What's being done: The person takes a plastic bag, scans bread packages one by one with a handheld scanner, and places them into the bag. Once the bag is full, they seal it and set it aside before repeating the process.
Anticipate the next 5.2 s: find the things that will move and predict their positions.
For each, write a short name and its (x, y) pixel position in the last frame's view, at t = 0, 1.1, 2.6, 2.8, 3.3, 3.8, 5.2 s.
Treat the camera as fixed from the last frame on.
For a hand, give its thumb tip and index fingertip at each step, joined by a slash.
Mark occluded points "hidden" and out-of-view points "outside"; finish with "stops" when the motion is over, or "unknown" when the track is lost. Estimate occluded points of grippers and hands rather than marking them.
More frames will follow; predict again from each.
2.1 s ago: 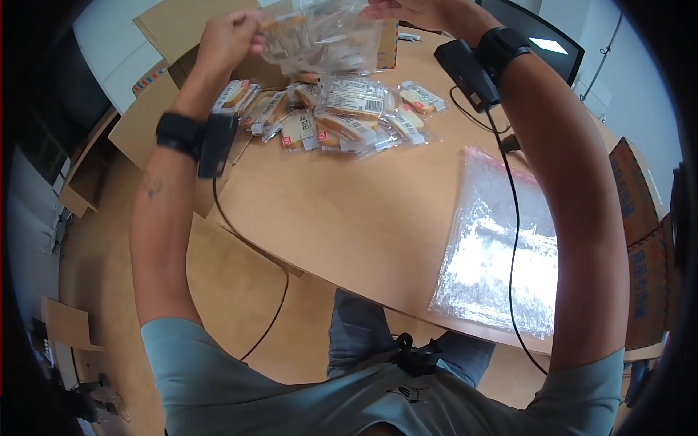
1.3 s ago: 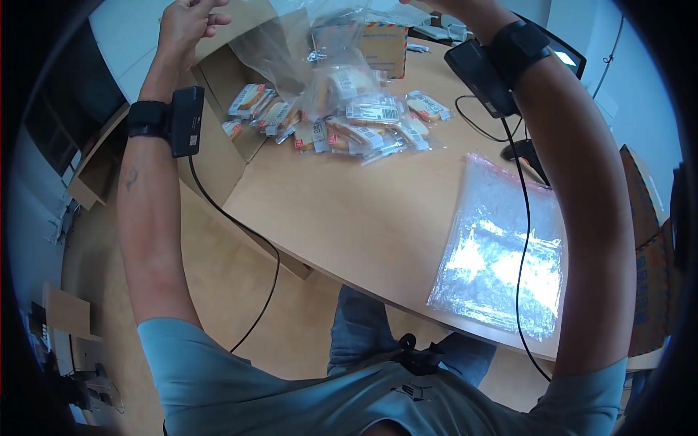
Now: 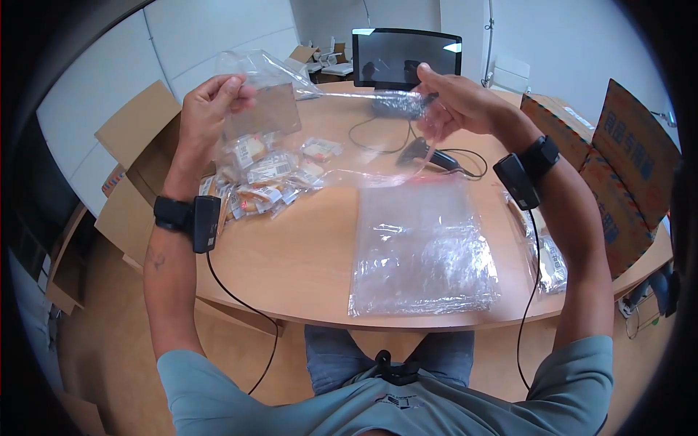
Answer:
clear plastic bag with red strip: (327, 122) (335, 123) (340, 128) (324, 122) (380, 76) (418, 68) (428, 108)
left hand: (236, 79)/(246, 80) (267, 48)/(288, 68) (303, 41)/(302, 36) (266, 18)/(258, 11) (283, 160)/(306, 127) (337, 139)/(347, 137) (383, 38)/(355, 17)
right hand: (420, 67)/(418, 98) (342, 54)/(339, 31) (349, 23)/(344, 0) outside/(341, 1) outside (494, 28)/(493, 34) (493, 26)/(490, 29)

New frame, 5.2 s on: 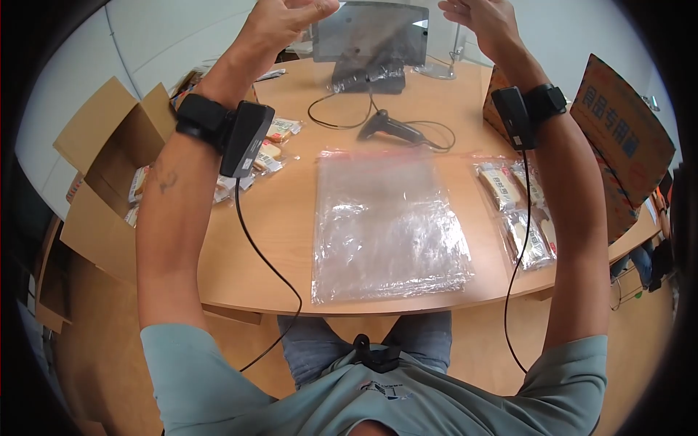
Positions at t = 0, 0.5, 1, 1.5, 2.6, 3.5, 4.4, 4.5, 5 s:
clear plastic bag with red strip: (387, 76) (379, 85) (390, 227) (386, 228) (383, 190) stops
clear plastic bag with red strip: (519, 210) (519, 210) (519, 210) (519, 210) (519, 210) (528, 222) (526, 218) (523, 221) (522, 222)
left hand: (330, 2)/outside (284, 78)/(290, 56) (321, 278)/(333, 265) (338, 302)/(337, 281) (318, 281)/(300, 244) (503, 204)/(484, 207) (493, 223)/(487, 227) (490, 225)/(484, 228) (499, 222)/(489, 228)
right hand: outside (493, 52)/(485, 43) (474, 261)/(472, 258) (473, 274)/(471, 260) (508, 267)/(515, 248) (566, 243)/(564, 249) (563, 216)/(558, 225) (561, 222)/(558, 232) (560, 214)/(559, 228)

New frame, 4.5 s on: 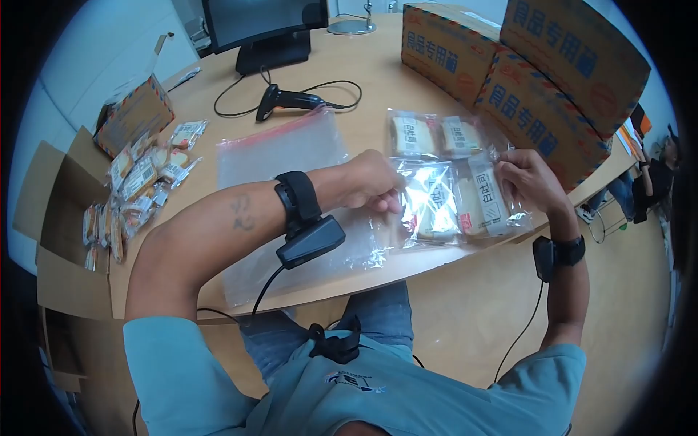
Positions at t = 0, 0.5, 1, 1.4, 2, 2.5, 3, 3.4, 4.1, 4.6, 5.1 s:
clear plastic bag with red strip: (449, 172) (448, 173) (448, 174) (454, 177) (448, 131) (186, 110) (101, 146) (95, 155) (76, 161) (86, 133) (176, 78)
bunch of wrapped bread slices: (449, 174) (449, 172) (450, 174) (455, 178) (443, 132) (172, 118) (97, 152) (95, 164) (87, 190) (104, 205) (105, 213)
left hand: (404, 184)/(399, 189) (414, 179)/(406, 188) (423, 202)/(414, 210) (423, 208)/(422, 214) (383, 192)/(390, 208) (81, 204)/(90, 202) (53, 193)/(58, 185) (58, 178)/(66, 169) (80, 206)/(88, 211) (98, 212)/(108, 214) (100, 165)/(99, 155)
right hand: (502, 165)/(501, 179) (504, 155)/(507, 172) (484, 125)/(487, 131) (483, 107)/(479, 111) (484, 48)/(468, 47) (221, 18)/(201, 7) (111, 115)/(117, 113) (89, 149)/(96, 133) (48, 96)/(55, 92) unknown

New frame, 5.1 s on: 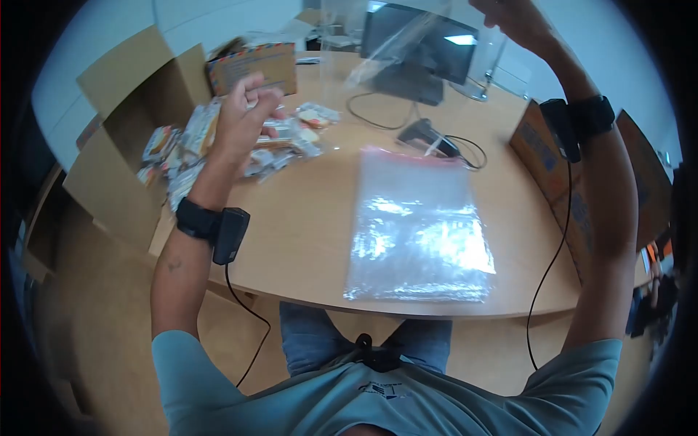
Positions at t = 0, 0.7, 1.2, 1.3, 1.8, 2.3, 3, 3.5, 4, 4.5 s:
clear plastic bag with red strip: (393, 71) (455, 97) (467, 98) (484, 110) (434, 231) (426, 228) (415, 222) stops
left hand: (276, 90)/(264, 78) (402, 17)/(401, 17) outside (400, 46)/(411, 42) (355, 280)/(374, 274) (354, 284)/(369, 271) (355, 280)/(367, 267) (359, 281)/(369, 268) (359, 282)/(369, 270) (368, 298)/(367, 276)
right hand: outside/(476, 2) (546, 62)/(542, 59) (580, 70)/(575, 66) (587, 125)/(583, 118) (496, 294)/(493, 286) (491, 292)/(488, 281) (373, 142)/(388, 145) (377, 144)/(378, 148) (376, 137)/(376, 142) (375, 140)/(373, 135)

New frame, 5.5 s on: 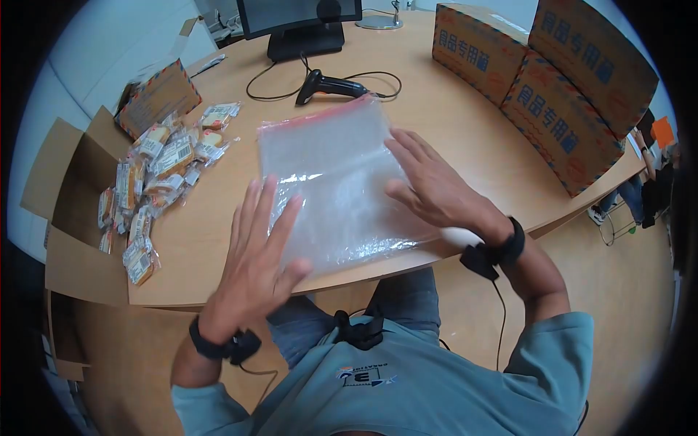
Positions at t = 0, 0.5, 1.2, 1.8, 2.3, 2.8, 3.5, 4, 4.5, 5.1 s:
clear plastic bag with red strip: (344, 185) (336, 188) (338, 193) (338, 192) (339, 200) (324, 155) (289, 85) (288, 89) (304, 87) (316, 96)
stack of clear plastic bags: (344, 185) (344, 185) (344, 185) (338, 192) (340, 199) (325, 154) (291, 85) (290, 89) (305, 87) (316, 97)
left hand: (314, 264)/(294, 199) (299, 237)/(287, 185) (244, 182)/(242, 176) (260, 163)/(264, 173) (270, 175)/(268, 181) (256, 144)/(262, 144) (211, 90)/(220, 74) (214, 100)/(229, 84) (224, 95)/(240, 82) (237, 77)/(247, 74)
right hand: (392, 188)/(398, 144) (378, 182)/(381, 144) (402, 143)/(406, 136) (374, 124)/(397, 136) (371, 145)/(384, 155) (361, 106)/(352, 96) (384, 47)/(369, 29) (378, 47)/(369, 41) (377, 52)/(366, 49) (387, 76)/(371, 83)

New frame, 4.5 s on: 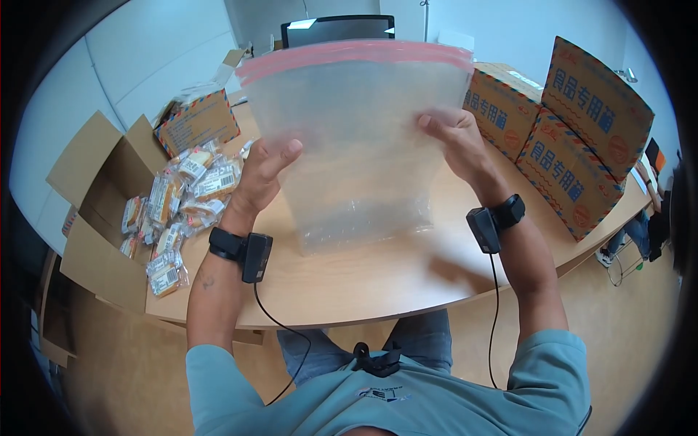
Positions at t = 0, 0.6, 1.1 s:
clear plastic bag with red strip: (360, 142) (366, 150) (415, 83)
stack of clear plastic bags: (360, 142) (366, 150) (415, 83)
left hand: (294, 138)/(304, 128) (299, 122)/(306, 120) (334, 86)/(349, 93)
right hand: (423, 118)/(413, 114) (428, 139)/(412, 143) (471, 83)/(463, 88)

